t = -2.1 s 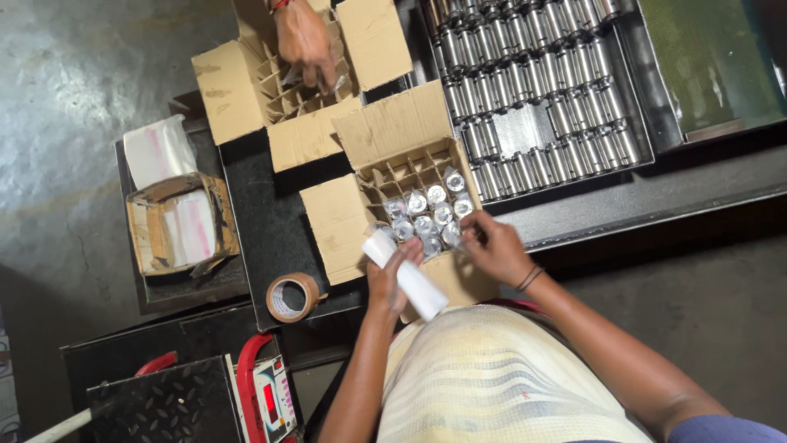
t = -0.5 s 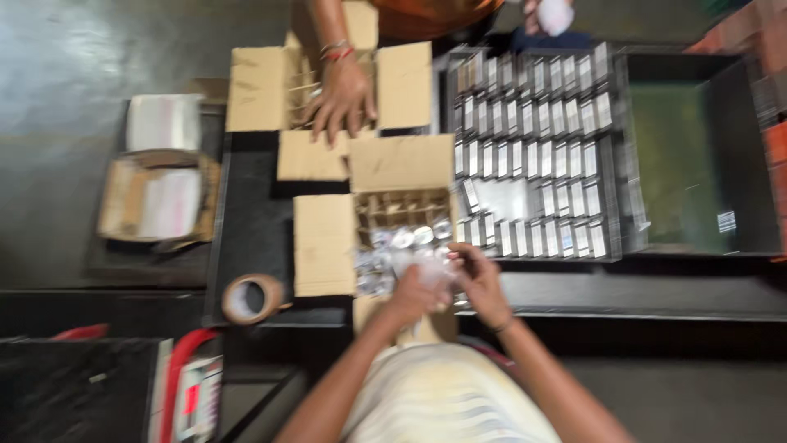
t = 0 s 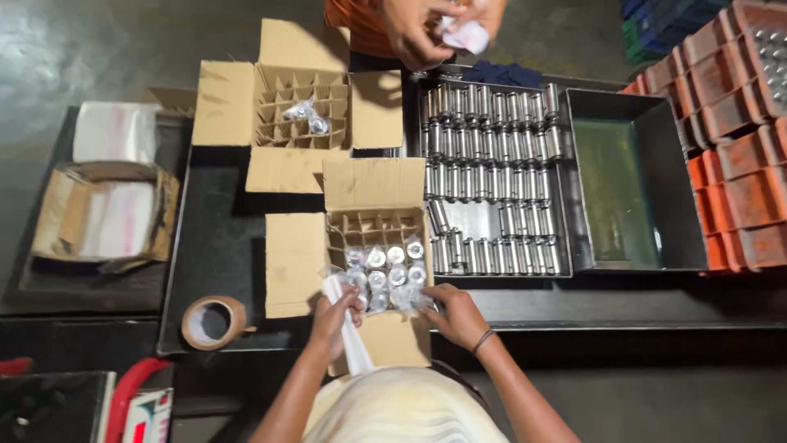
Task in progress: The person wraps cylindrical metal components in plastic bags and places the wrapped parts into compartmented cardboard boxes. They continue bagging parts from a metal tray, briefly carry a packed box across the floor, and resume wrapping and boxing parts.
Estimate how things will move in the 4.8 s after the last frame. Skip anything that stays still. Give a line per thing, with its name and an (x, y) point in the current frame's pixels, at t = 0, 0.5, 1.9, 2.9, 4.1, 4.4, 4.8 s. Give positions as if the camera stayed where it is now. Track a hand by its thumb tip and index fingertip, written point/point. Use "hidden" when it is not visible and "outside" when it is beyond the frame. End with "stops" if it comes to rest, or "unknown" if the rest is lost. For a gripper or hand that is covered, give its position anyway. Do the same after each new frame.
bundle of folded plastic bags: (347, 325) (353, 337) (378, 307) (383, 336) (358, 324) (389, 298) (374, 314)
steel cylinder: (421, 299) (426, 308) (457, 325) stops
steel cylinder: hidden hidden (463, 263) (424, 324) (390, 267) stops
clear plastic bag: (412, 298) (421, 308) (457, 325) stops
clear plastic bag: hidden hidden (417, 315) (424, 333) (390, 267) stops
clear plastic bag: hidden hidden hidden hidden (404, 309) (418, 296) (399, 298)
left hand: (356, 292)/(358, 291) (361, 309)/(363, 302) (395, 305)/(384, 305) (394, 303)/(399, 303) (378, 295)/(376, 298) (399, 299)/(393, 303) (390, 313)/(376, 319)
right hand: (424, 309)/(424, 291) (423, 316)/(421, 301) (434, 245)/(460, 244) (432, 312)/(419, 302) (414, 293)/(424, 288) (436, 296)/(438, 267) (476, 245)/(477, 225)

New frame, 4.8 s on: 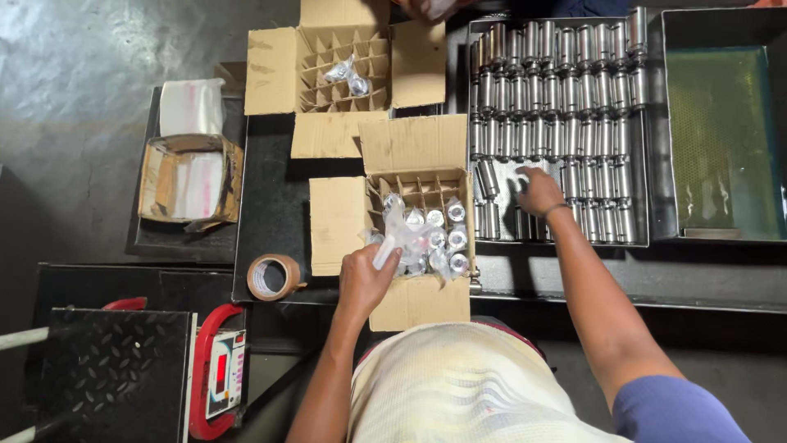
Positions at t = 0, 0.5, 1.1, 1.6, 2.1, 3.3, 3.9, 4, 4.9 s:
bundle of folded plastic bags: (385, 252) (408, 249) (427, 253) (377, 302) (386, 304) (394, 255) (420, 258) (440, 268) (403, 294)
steel cylinder: (487, 178) (495, 184) (433, 237) (449, 248) (435, 196) (433, 210) stops
steel cylinder: hidden hidden hidden hidden hidden (536, 224) (474, 265) (455, 258) (457, 198)
clear plastic bag: (407, 236) (433, 235) (409, 217) (443, 252) (439, 209) (433, 210) stops
clear plastic bag: hidden hidden hidden hidden hidden (412, 263) (427, 243) (428, 245) (458, 207)
left hand: (400, 252)/(389, 258) (422, 246)/(415, 253) (438, 250)/(440, 249) (381, 263)/(388, 276) (387, 276)/(391, 268) (411, 257)/(404, 259) (435, 257)/(438, 258) (449, 264)/(456, 261) (408, 272)/(417, 266)
right hand: (512, 189)/(515, 168) (502, 190)/(505, 201) (449, 260)/(454, 235) (469, 257)/(466, 244) (433, 195)/(443, 185) (502, 238)/(518, 221) (493, 272)/(487, 270) (471, 273)/(470, 249) (462, 210)/(459, 189)

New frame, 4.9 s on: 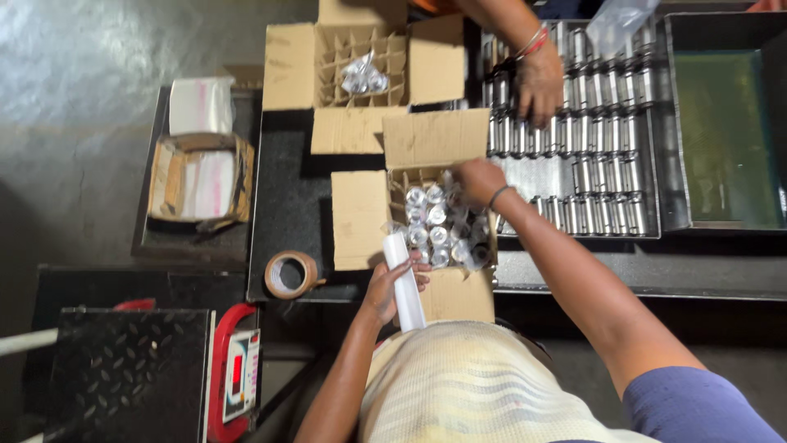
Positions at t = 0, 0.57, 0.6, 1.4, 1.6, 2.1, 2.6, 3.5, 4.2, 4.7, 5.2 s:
bundle of folded plastic bags: (403, 283) (409, 279) (410, 279) (424, 256) (404, 234) (427, 241) (437, 233) (380, 236) (435, 249) (358, 289) (368, 288)
steel cylinder: (497, 213) (497, 213) (497, 213) (497, 213) (497, 213) (500, 205) (509, 226) (412, 221) (447, 243) (435, 275) (413, 215)
clear plastic bag: hidden hidden hidden (453, 254) (443, 243) (462, 242) (467, 237) (356, 224) (412, 222) (433, 280) (416, 224)
left hand: (409, 261)/(416, 256) (415, 258)/(421, 256) (415, 258)/(421, 257) (447, 246)/(439, 241) (415, 243)/(408, 244) (443, 243)/(433, 248) (451, 232)/(445, 232) (390, 237)/(388, 240) (430, 259)/(440, 248) (373, 273)/(376, 281) (389, 276)/(388, 279)
right hand: (460, 201)/(456, 180) (453, 187)/(447, 168) (452, 189)/(447, 170) (452, 248)/(447, 223) (509, 216)/(528, 199) (482, 209)/(497, 229) (529, 224)/(517, 237) (422, 240)/(433, 213) (452, 248)/(451, 235) (449, 273)/(443, 266) (405, 226)/(400, 221)

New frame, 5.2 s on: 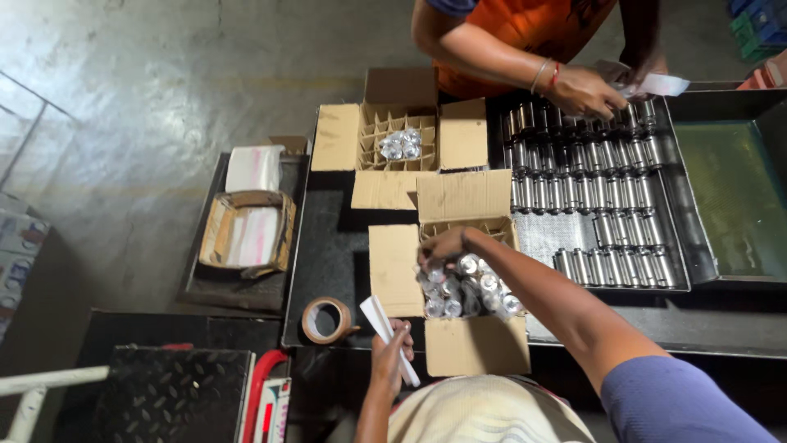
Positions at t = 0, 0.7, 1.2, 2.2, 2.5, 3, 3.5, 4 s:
bundle of folded plastic bags: (387, 336) (417, 313) (437, 291) (456, 290) (483, 305) (487, 324) (408, 333) (408, 348)
steel cylinder: (430, 265) hidden hidden (448, 280) stops
steel cylinder: hidden (563, 271) (563, 271) (541, 274) (502, 293) (493, 325) (458, 290) (439, 260)
clear plastic bag: (433, 273) hidden hidden (448, 280) stops
clear plastic bag: hidden (448, 303) (454, 299) (470, 295) (457, 287) (479, 325) (450, 294) (441, 264)
left hand: (407, 324)/(406, 328) (420, 293)/(424, 293) (445, 298)/(441, 300) (468, 287)/(458, 293) (479, 310)/(485, 302) (491, 329)/(491, 335) (413, 306)/(423, 323) (420, 325)/(418, 326)
right hand: (423, 277)/(418, 272) (449, 285)/(451, 291) (509, 292)/(515, 258) (553, 278)/(543, 289) (503, 311)/(509, 300) (485, 336)/(464, 318) (458, 273)/(448, 271) (435, 265)/(425, 247)

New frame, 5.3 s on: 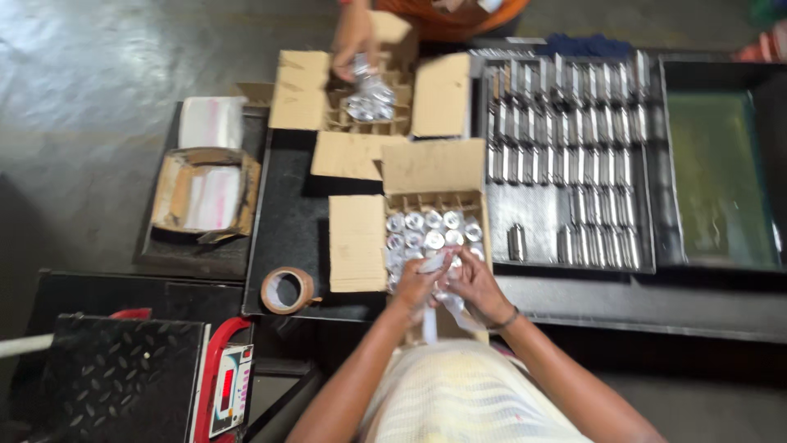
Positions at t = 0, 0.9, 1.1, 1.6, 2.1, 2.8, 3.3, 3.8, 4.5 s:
bundle of folded plastic bags: (430, 273) (454, 275) (447, 284) (378, 308) (384, 304) (423, 283) (445, 258) (438, 258) (421, 280)
steel cylinder: (516, 242) (466, 252) (460, 257) (454, 266) (402, 207) stops
steel cylinder: hidden hidden hidden hidden (571, 249) (571, 249) (571, 249) (567, 241) (454, 268)
clear plastic bag: (453, 299) (450, 232) (439, 234) (429, 270) (402, 207) stops
left hand: (444, 267)/(445, 262) (440, 281)/(451, 260) (438, 290)/(451, 273) (380, 276)/(386, 286) (386, 284)/(388, 276) (436, 253)/(438, 251) (452, 256)/(452, 260) (452, 259)/(441, 261) (439, 255)/(442, 261)
right hand: (442, 281)/(438, 253) (493, 253)/(482, 273) (475, 265)/(477, 249) (461, 281)/(456, 254) (423, 224)/(432, 190) (477, 255)/(482, 257) (473, 272)/(476, 255) (550, 252)/(573, 258) (456, 264)/(447, 263)

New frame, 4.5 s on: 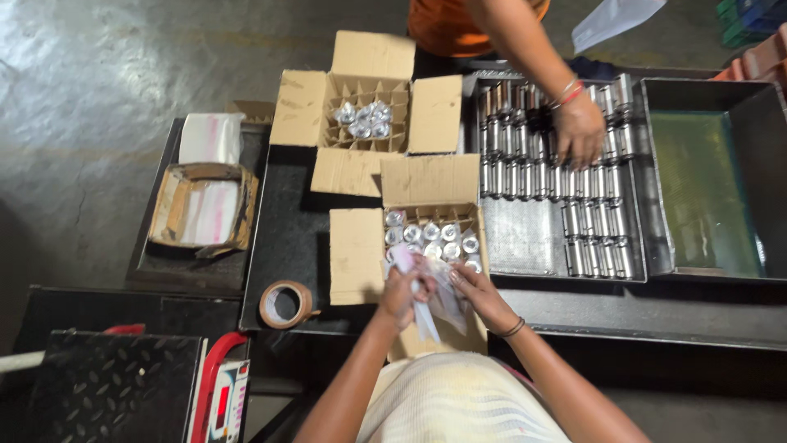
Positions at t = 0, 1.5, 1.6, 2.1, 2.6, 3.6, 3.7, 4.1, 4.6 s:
bundle of folded plastic bags: (413, 290) (412, 292) (436, 271) (433, 274) (468, 293) (418, 304) (417, 266) (433, 272) (432, 268)
steel cylinder: (445, 278) (412, 216) stops
steel cylinder: (574, 258) (574, 258) (574, 258) (570, 258) (446, 270) (432, 215) stops
clear plastic bag: (443, 288) (412, 216) stops
clear plastic bag: hidden (460, 292) (460, 289) (458, 283) (440, 263) (432, 215) stops
clear plastic bag: hidden hidden hidden hidden hidden (432, 312) (450, 301) (458, 279) (450, 278)
left hand: (431, 266)/(433, 271) (437, 273)/(436, 272) (445, 275)/(444, 276) (446, 276)/(435, 285) (461, 290)/(465, 287) (410, 269)/(413, 261) (416, 267)/(421, 268) (438, 276)/(433, 287) (438, 270)/(425, 285)
right hand: (447, 274)/(439, 274) (473, 277)/(476, 279) (475, 289)/(480, 275) (560, 269)/(575, 277) (469, 291)/(469, 273) (420, 280)/(425, 274) (438, 275)/(444, 274) (481, 274)/(498, 231) (551, 220)/(564, 234)

